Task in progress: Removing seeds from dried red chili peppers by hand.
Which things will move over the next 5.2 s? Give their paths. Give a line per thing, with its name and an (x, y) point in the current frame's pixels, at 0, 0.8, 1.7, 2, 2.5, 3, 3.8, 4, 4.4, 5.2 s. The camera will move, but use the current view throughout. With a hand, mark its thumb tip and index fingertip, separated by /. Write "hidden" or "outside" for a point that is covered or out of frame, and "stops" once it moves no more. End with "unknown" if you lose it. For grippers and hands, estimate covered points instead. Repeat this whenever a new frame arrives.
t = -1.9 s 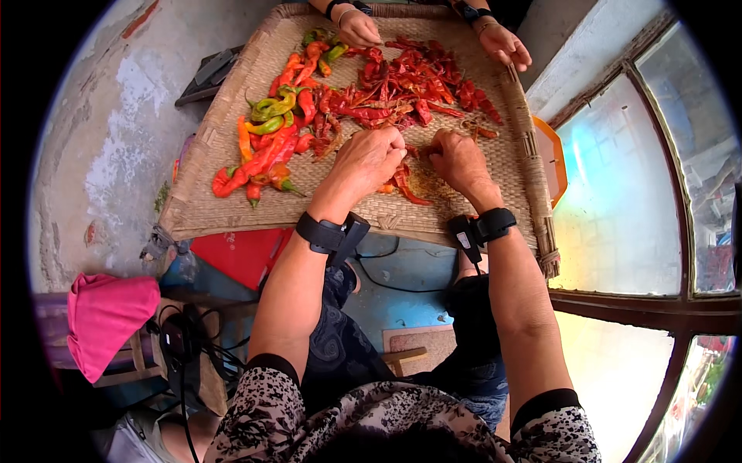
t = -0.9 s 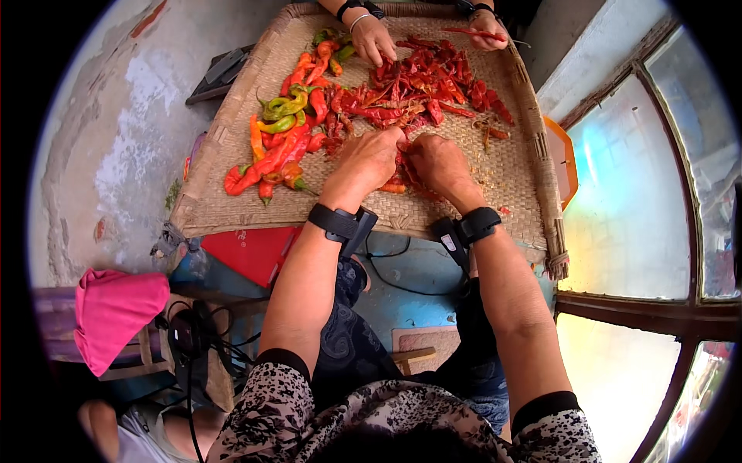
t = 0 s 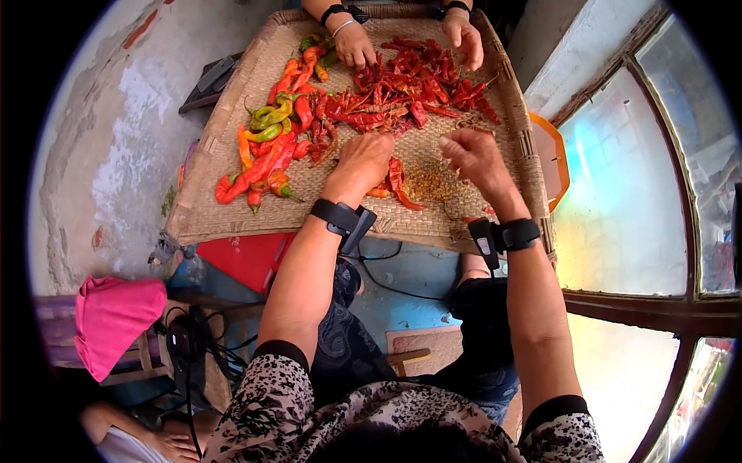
short dried red chili piece: hidden (411, 143) (412, 148) (419, 165) (414, 163) (522, 103) hidden hidden hidden hidden
dark dried chili: hidden hidden hidden hidden hidden hidden (383, 170) (404, 147) (448, 123) hidden
pale brownish dried chili: hidden hidden hidden hidden hidden hidden (405, 161) (405, 161) (405, 161) (410, 129)
left hand: (382, 152)/(379, 151) (413, 137)/(415, 138) (395, 144)/(392, 140) (375, 130)/(379, 123) (371, 148)/(375, 140) (392, 139)/(383, 137) (380, 175)/(379, 164) (398, 156)/(394, 153) (391, 152)/(386, 141) (382, 150)/(378, 148)
right hand: (441, 144)/(443, 147) (414, 142)/(416, 151) (417, 154)/(421, 143) (447, 123)/(447, 133) (422, 163)/(428, 155) (525, 106)/(514, 107) (485, 114)/(479, 117) (413, 151)/(414, 152) (470, 112)/(464, 118) (420, 144)/(420, 149)

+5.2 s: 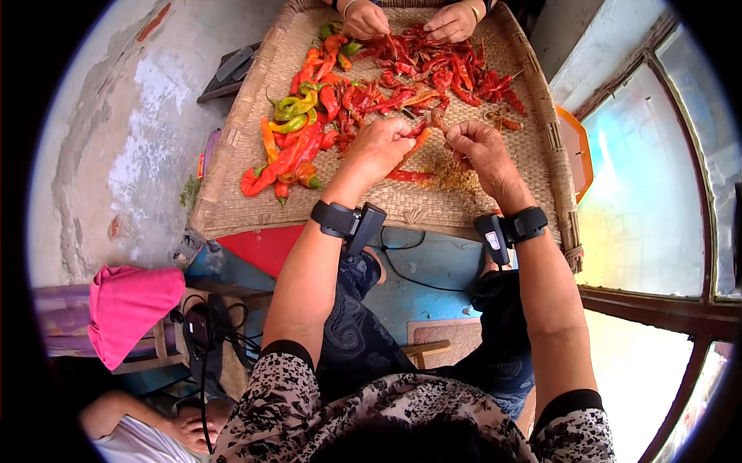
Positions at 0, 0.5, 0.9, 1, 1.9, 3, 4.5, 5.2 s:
pale brownish dried chili: (438, 120) (472, 109) hidden hidden hidden hidden hidden hidden
bunch of dried red chilies: (356, 106) (356, 106) (356, 106) (356, 106) (366, 96) (448, 127) hidden hidden
left hand: (409, 141)/(405, 139) (446, 137)/(450, 138) (396, 168)/(396, 167) (400, 168)/(400, 164) (368, 114)/(368, 97) (432, 126)/(431, 117) (439, 140)/(440, 136) (444, 145)/(445, 137)
right hand: (448, 136)/(448, 141) (479, 122)/(482, 130) (559, 110)/(549, 107) (514, 113)/(506, 113) (556, 109)/(564, 100) (540, 102)/(532, 108) (439, 152)/(447, 155) (487, 138)/(487, 137)

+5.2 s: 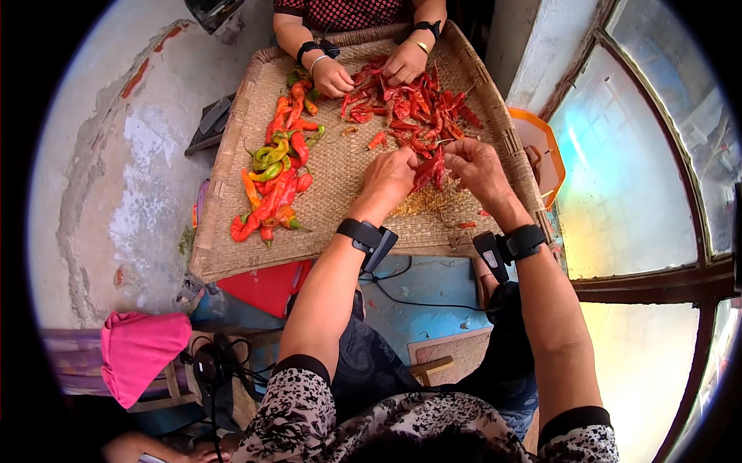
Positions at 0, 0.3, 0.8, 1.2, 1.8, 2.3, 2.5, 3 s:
slender dried red chili: hidden hidden (429, 144) (424, 154) (531, 156) hidden hidden hidden
dried red chili piece: hidden hidden hidden hidden (372, 178) (432, 160) (510, 111) hidden
left hand: (410, 172)/(409, 164) (384, 167)/(387, 160) (378, 151)/(379, 140) (415, 165)/(416, 157) (368, 183)/(364, 176) (419, 168)/(420, 157) (415, 152)/(413, 135) (410, 170)/(412, 161)
right hand: (446, 158)/(446, 157) (445, 178)/(430, 161) (429, 158)/(429, 158) (416, 162)/(412, 171) (479, 127)/(471, 134) (436, 165)/(440, 172) (516, 115)/(504, 115) (454, 165)/(449, 156)

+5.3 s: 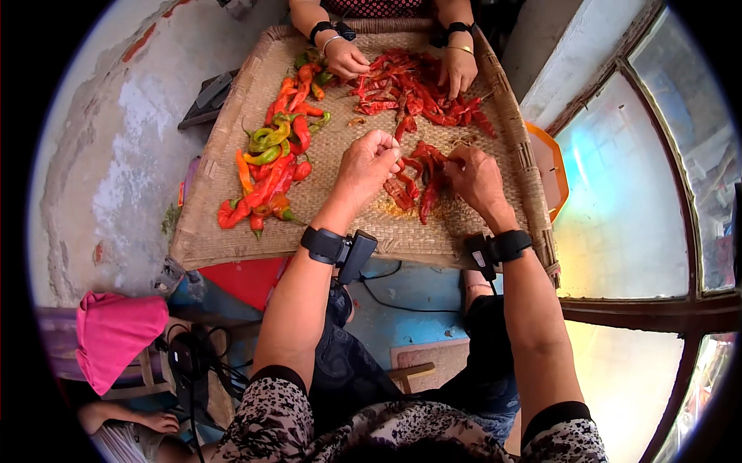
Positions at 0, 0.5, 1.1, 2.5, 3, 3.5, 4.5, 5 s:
long dried red chili: (428, 199) (428, 199) (428, 199) (415, 181) (522, 121) hidden hidden hidden
stubby orange dried chili: hidden (457, 182) (504, 146) hidden hidden hidden hidden hidden
small orange-red dried chili: hidden hidden hidden (401, 157) (401, 157) (405, 160) (370, 158) (370, 158)
left hand: (397, 150)/(396, 152) (410, 150)/(406, 153) (409, 146)/(411, 148) (390, 137)/(396, 141) (393, 138)/(398, 142) (398, 143)/(403, 144) (364, 179)/(366, 175) (373, 189)/(376, 184)
right hand: (452, 166)/(454, 165) (477, 141)/(474, 148) (525, 126)/(516, 132) (418, 181)/(416, 157) (517, 119)/(516, 115) (410, 169)/(412, 163) (454, 140)/(449, 144) (424, 173)/(425, 183)

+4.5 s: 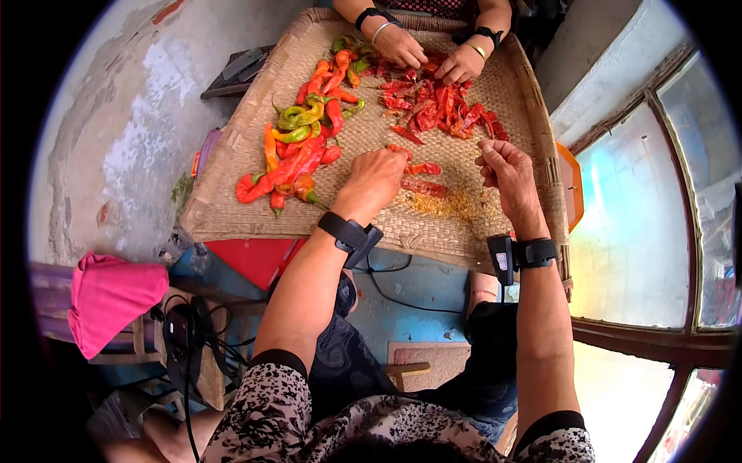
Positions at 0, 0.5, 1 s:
wrinkled dried red chili: (423, 169) (428, 176) (437, 163)
flat dried red chili: (424, 186) (424, 186) (459, 157)
left hand: (391, 171)/(393, 168) (398, 182)/(402, 177) (437, 189)/(439, 180)
right hand: (486, 145)/(480, 148) (453, 174)/(452, 184) (441, 173)/(436, 177)

